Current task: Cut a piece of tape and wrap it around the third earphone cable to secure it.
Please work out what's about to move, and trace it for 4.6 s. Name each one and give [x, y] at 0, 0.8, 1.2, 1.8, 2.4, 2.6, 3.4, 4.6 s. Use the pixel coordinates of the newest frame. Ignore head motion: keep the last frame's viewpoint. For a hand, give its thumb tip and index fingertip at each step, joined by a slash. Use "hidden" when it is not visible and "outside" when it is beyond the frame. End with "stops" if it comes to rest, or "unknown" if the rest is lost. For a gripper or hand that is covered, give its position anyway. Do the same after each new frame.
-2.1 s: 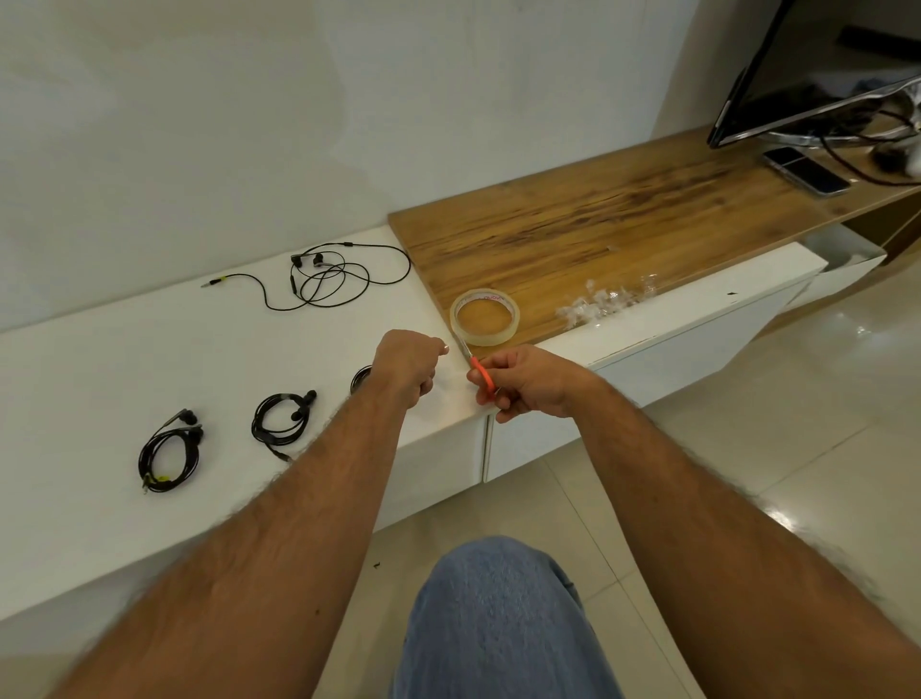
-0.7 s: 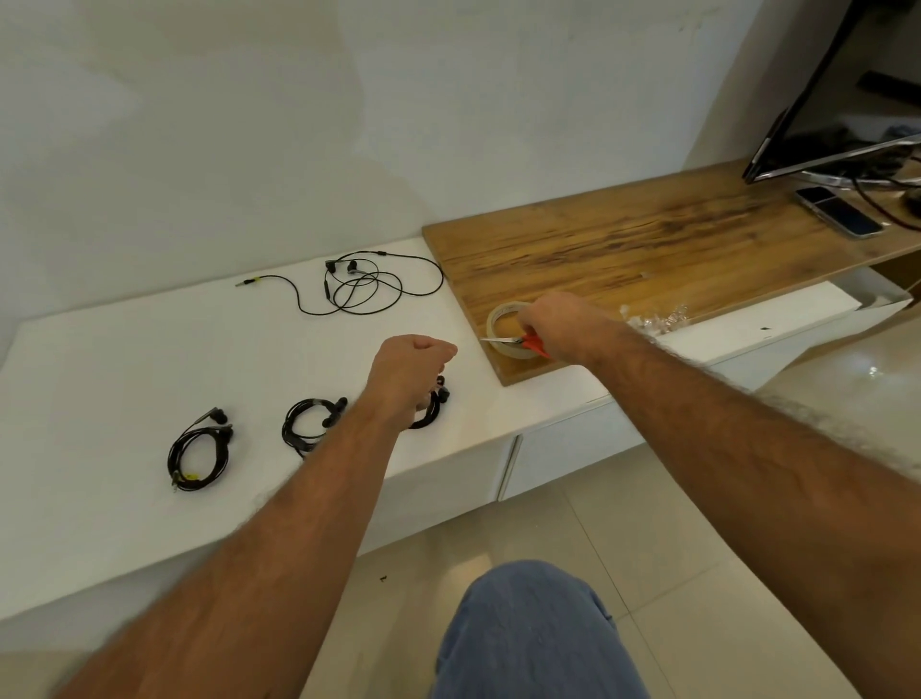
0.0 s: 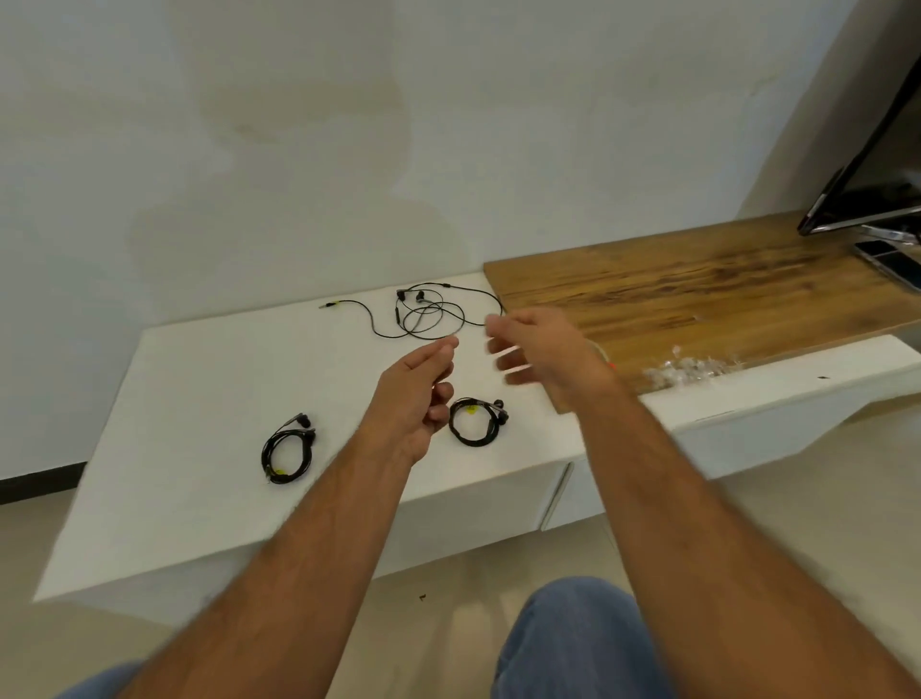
piece of clear tape: [456, 337] [312, 398] [299, 405] [286, 416] [327, 426] [323, 421] [334, 386] [296, 380]
coiled black earphones with yellow tag: [288, 451] [288, 451] [288, 451] [288, 451] [288, 451] [286, 451] [334, 458] [254, 434]
left hand: [451, 353]/[461, 344] [291, 395]/[299, 369] [291, 397]/[293, 392] [272, 399]/[276, 403] [274, 435]/[253, 421] [281, 436]/[278, 441] [334, 408]/[325, 429] [257, 379]/[263, 406]
right hand: [485, 322]/[486, 338] [327, 388]/[326, 396] [312, 418]/[309, 429] [292, 415]/[306, 430] [338, 426]/[341, 435] [336, 428]/[341, 437] [341, 372]/[346, 386] [322, 423]/[331, 429]

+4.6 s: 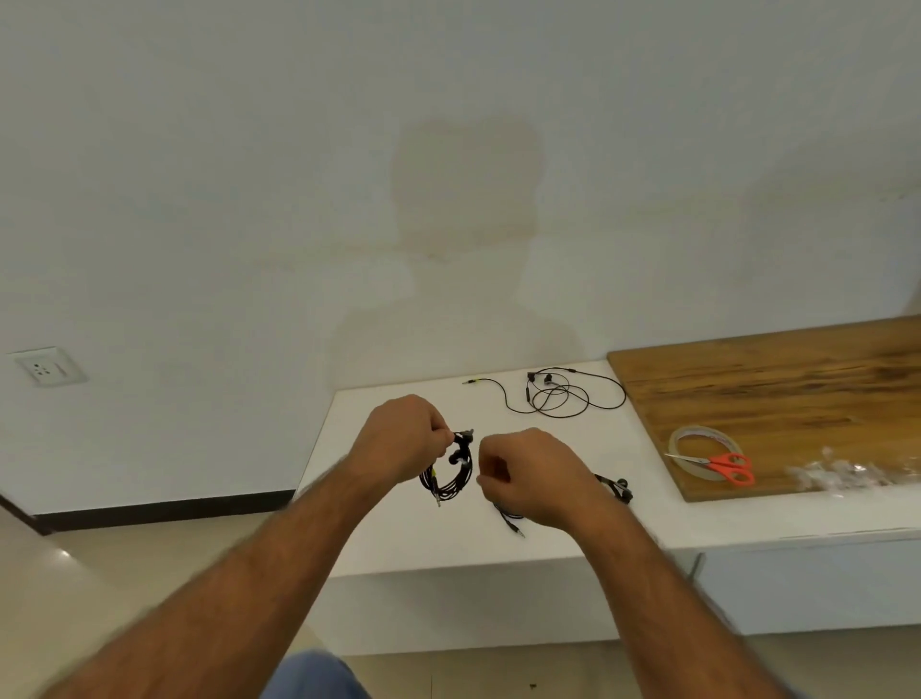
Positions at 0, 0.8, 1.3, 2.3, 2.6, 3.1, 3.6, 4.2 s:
piece of clear tape: [469, 435] hidden hidden hidden hidden [501, 481] [511, 487] [506, 505]
coiled black earphones with yellow tag: [448, 468] [477, 485] [468, 488] [455, 499] [458, 525] [484, 531] [482, 538] [476, 547]
left hand: [443, 432]/[445, 452] [466, 440]/[463, 461] [457, 450]/[460, 468] [440, 459]/[446, 472] [446, 480]/[447, 487] [489, 474]/[498, 479] [506, 510]/[508, 507] [495, 502]/[503, 498]
right hand: [485, 470]/[491, 476] [480, 439]/[495, 454] [482, 466]/[493, 467] [464, 462]/[469, 461] [475, 472]/[466, 469] [512, 478]/[500, 472] [519, 504]/[523, 482] [506, 513]/[504, 497]

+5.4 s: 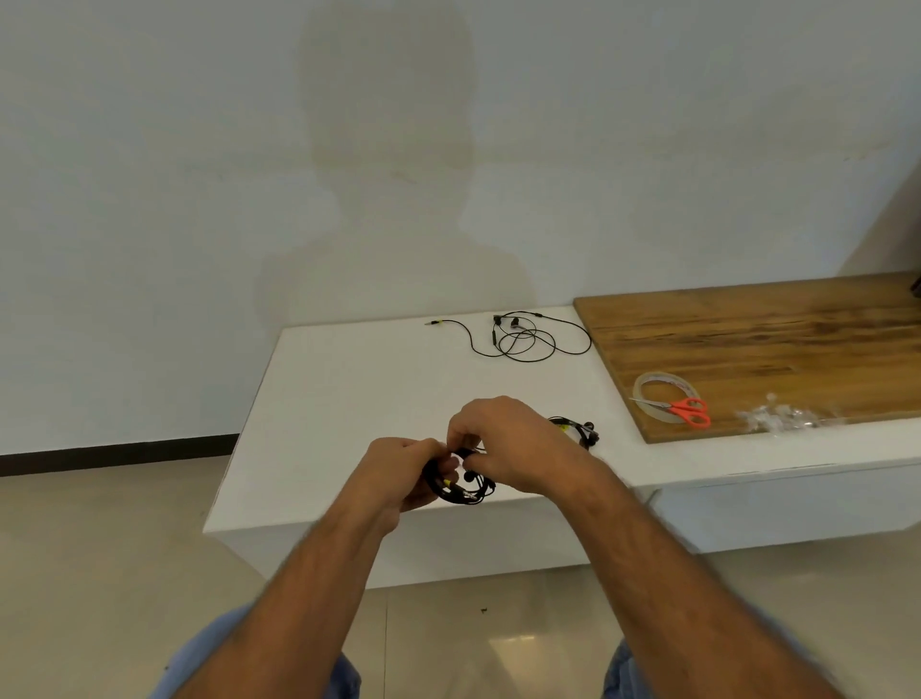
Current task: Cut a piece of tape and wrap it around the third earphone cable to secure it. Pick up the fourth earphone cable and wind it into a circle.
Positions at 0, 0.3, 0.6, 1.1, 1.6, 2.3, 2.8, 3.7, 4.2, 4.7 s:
piece of clear tape: hidden hidden [451, 454] [477, 462] hidden hidden [415, 424] hidden hidden hidden
coiled black earphones with yellow tag: [462, 477] [448, 470] [452, 487] [467, 494] [483, 484] [456, 469] [416, 451] [398, 449] stops
left hand: [441, 448]/[452, 460] [433, 445]/[441, 451] [439, 454]/[446, 470] [474, 453]/[480, 460] [492, 444]/[499, 448] [446, 427]/[450, 429] [402, 424]/[410, 427] [380, 431]/[388, 434] [389, 417]/[393, 408] [442, 382]/[448, 372]
right hand: [466, 456]/[448, 446] [444, 446]/[440, 449] [452, 437]/[449, 447] [480, 465]/[480, 462] [486, 467]/[456, 472] [459, 442]/[455, 441] [472, 398]/[469, 402] [473, 411]/[474, 421] [472, 420]/[472, 426] [500, 378]/[498, 379]

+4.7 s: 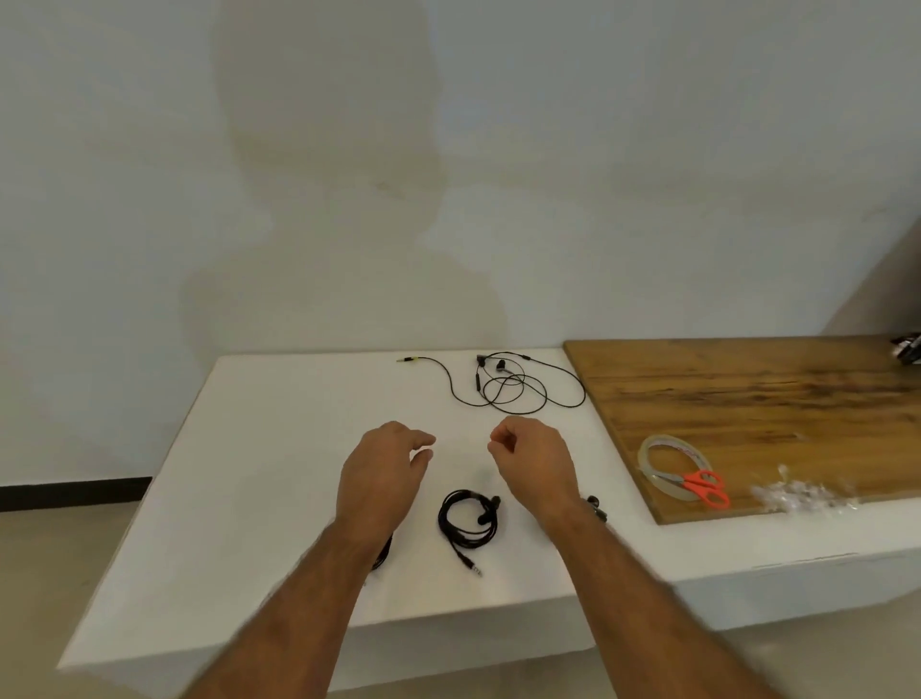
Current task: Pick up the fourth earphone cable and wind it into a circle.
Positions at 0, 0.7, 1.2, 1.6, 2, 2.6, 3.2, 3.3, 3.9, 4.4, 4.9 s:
loose black earphones with yellow tag: [509, 383] [499, 387] [508, 314] outside hidden hidden hidden hidden hidden hidden hidden
left hand: [424, 442]/[431, 429] [489, 424]/[489, 392] [485, 316]/[472, 282] outside unknown
right hand: [495, 439]/[491, 440] [538, 399]/[532, 395] [530, 270]/[522, 275] outside unknown

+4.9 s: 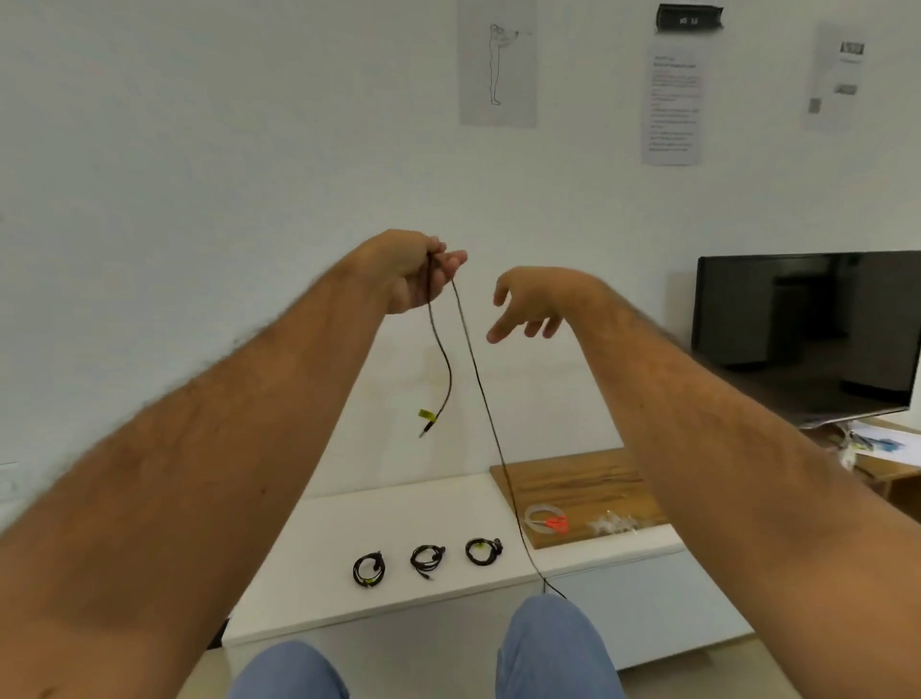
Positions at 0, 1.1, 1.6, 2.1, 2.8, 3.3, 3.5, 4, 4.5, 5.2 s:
loose black earphones with yellow tag: [460, 310] [462, 282] [454, 253] [459, 280] [486, 332] [413, 320] [414, 336] [442, 328] [443, 335] [417, 327]
left hand: [432, 248]/[446, 253] [447, 314]/[439, 345] [423, 280]/[447, 294] [456, 308]/[475, 327] [456, 240]/[483, 251] [419, 232]/[442, 231] [411, 259]/[435, 260] [437, 314]/[459, 341] [455, 302]/[475, 322] [430, 264]/[450, 264]
right hand: [489, 342]/[497, 308] [452, 256]/[447, 260] [468, 251]/[455, 253] [473, 249]/[463, 253] [462, 300]/[451, 298] [424, 347]/[416, 362] [432, 363]/[428, 372] [462, 307]/[458, 307] [470, 295]/[465, 296] [418, 393]/[402, 390]

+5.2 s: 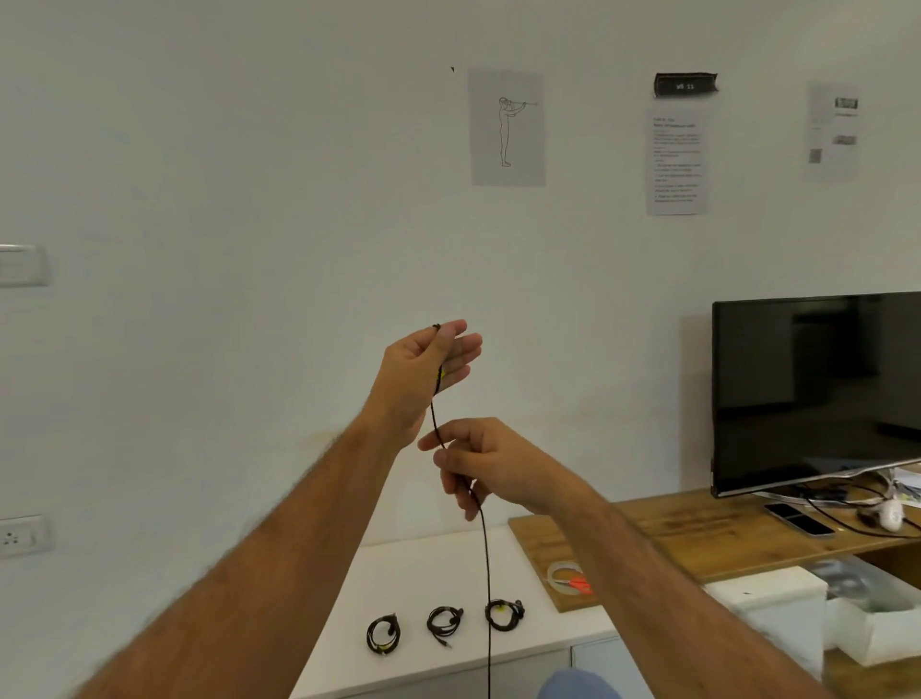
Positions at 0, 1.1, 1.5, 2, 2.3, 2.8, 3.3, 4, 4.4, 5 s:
loose black earphones with yellow tag: [436, 386] [472, 413] [479, 413] [463, 390] [437, 419] [474, 398] [483, 410] [477, 389] [449, 403] [487, 404]
left hand: [448, 326]/[467, 325] [481, 374]/[487, 408] [478, 369]/[497, 402] [454, 334]/[486, 347] [434, 332]/[463, 343] [468, 373]/[491, 410] [481, 378]/[514, 416] [479, 329]/[510, 349] [465, 339]/[485, 345] [489, 370]/[511, 420]
right hand: [437, 453]/[422, 449] [488, 382]/[488, 401] [482, 372]/[486, 395] [466, 401]/[460, 413] [443, 446]/[425, 458] [485, 389]/[486, 391] [496, 374]/[495, 373] [472, 405]/[463, 422] [453, 444]/[439, 446] [497, 380]/[497, 381]

